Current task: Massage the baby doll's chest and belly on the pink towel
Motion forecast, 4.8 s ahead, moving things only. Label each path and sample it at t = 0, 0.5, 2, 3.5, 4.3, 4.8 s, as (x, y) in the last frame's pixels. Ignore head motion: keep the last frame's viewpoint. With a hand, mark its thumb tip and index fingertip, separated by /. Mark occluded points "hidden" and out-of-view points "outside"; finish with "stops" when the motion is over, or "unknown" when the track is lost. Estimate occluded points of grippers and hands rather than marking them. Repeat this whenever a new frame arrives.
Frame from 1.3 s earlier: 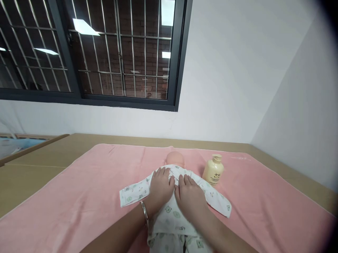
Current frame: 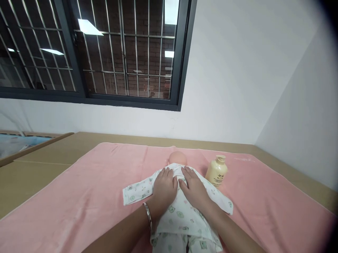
right hand: (181, 179)/(181, 168) (182, 179)/(183, 170) (182, 187)/(181, 175) (183, 184)/(181, 176) (183, 179)/(182, 168) (182, 179)/(181, 168)

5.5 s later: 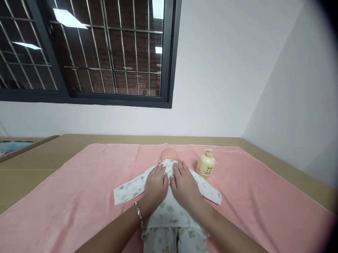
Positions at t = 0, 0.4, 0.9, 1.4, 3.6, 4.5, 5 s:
left hand: (164, 175)/(167, 167) (164, 174)/(166, 166) (177, 164)/(178, 157) (189, 144)/(197, 149) (163, 163)/(162, 156) (161, 169)/(160, 163) (164, 173)/(165, 165)
right hand: (172, 177)/(173, 164) (172, 177)/(169, 165) (194, 158)/(191, 148) (210, 155)/(203, 147) (171, 175)/(166, 162) (169, 177)/(173, 166) (173, 170)/(176, 164)

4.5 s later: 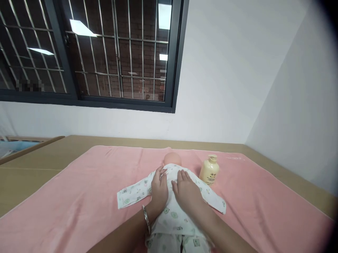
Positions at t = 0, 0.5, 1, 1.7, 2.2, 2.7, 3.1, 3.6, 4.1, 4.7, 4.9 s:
left hand: (165, 172)/(165, 167) (168, 177)/(169, 169) (170, 174)/(171, 168) (171, 176)/(170, 170) (171, 176)/(169, 169) (172, 179)/(172, 172) (172, 176)/(170, 169) (173, 179)/(175, 174) (172, 178)/(171, 169) (173, 178)/(171, 169) (173, 179)/(173, 172)
right hand: (173, 181)/(177, 171) (177, 175)/(180, 168) (179, 177)/(178, 178) (179, 178)/(179, 180) (178, 176)/(178, 168) (180, 176)/(179, 174) (179, 178)/(180, 182) (179, 177)/(177, 172) (178, 179)/(179, 179) (179, 176)/(178, 168) (179, 176)/(178, 168)

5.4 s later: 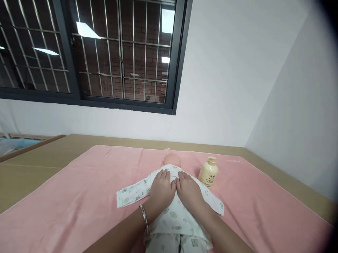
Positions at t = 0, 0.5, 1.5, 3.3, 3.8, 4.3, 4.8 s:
left hand: (172, 180)/(171, 172) (171, 178)/(170, 170) (170, 183)/(173, 176) (173, 181)/(171, 170) (173, 180)/(171, 170) (173, 179)/(171, 170) (169, 179)/(167, 166)

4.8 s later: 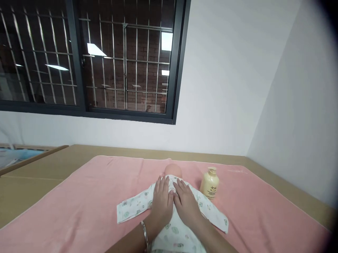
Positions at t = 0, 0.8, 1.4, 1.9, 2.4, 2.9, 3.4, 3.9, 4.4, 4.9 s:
left hand: (171, 191)/(169, 177) (182, 178)/(181, 171) (196, 164)/(204, 169) (169, 171)/(177, 173) (163, 165)/(181, 169) (188, 189)/(207, 178) (161, 180)/(182, 173) (175, 181)/(177, 177) (168, 185)/(171, 182) (169, 190)/(172, 184)
right hand: (177, 190)/(175, 180) (216, 166)/(210, 155) (209, 167)/(206, 172) (208, 167)/(205, 167) (154, 206)/(158, 178) (191, 200)/(193, 167) (147, 237)/(154, 209) (168, 200)/(165, 175) (175, 190)/(175, 180) (178, 190)/(178, 180)

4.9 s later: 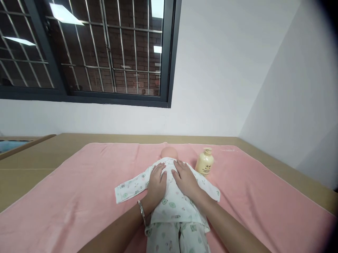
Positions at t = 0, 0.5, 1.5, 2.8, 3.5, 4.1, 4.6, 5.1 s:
left hand: (164, 172)/(167, 166) (163, 173)/(167, 166) (165, 174)/(167, 165) (167, 172)/(170, 166) (166, 172)/(167, 164) (167, 175)/(170, 169) (166, 172)/(165, 164) (167, 175)/(170, 173)
right hand: (173, 171)/(172, 162) (172, 171)/(171, 163) (173, 174)/(173, 167) (173, 173)/(173, 163) (172, 176)/(173, 167) (172, 173)/(173, 163) (170, 182)/(170, 172) (172, 174)/(174, 164)

